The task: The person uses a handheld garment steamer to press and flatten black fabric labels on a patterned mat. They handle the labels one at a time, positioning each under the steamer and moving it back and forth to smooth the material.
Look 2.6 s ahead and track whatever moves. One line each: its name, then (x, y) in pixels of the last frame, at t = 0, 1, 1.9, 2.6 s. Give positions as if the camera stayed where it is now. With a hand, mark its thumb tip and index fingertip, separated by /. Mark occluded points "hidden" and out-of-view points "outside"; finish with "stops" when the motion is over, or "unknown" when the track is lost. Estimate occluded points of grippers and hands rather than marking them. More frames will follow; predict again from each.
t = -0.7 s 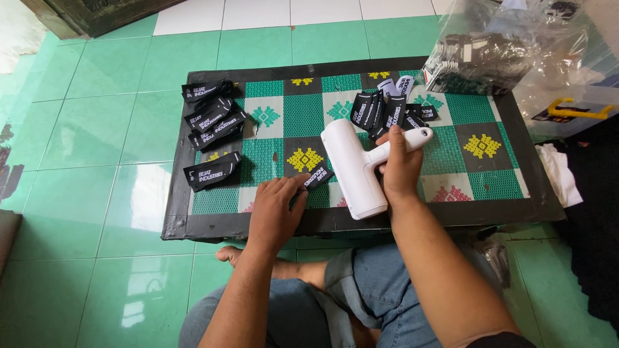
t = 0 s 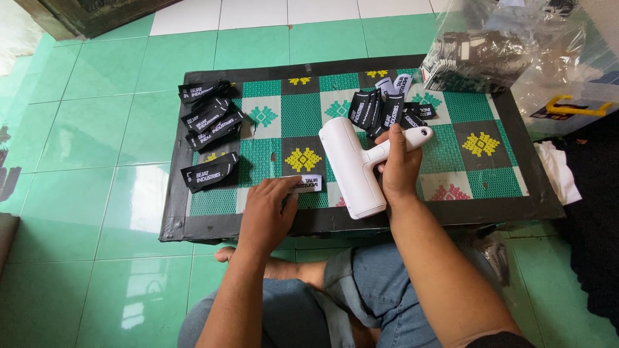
white T-shaped handheld steamer: (359, 164) (345, 185) (367, 175) (357, 179)
right hand: (395, 127)/(377, 143) (360, 139)/(354, 157) (373, 134)/(371, 154) (375, 137)/(368, 153)

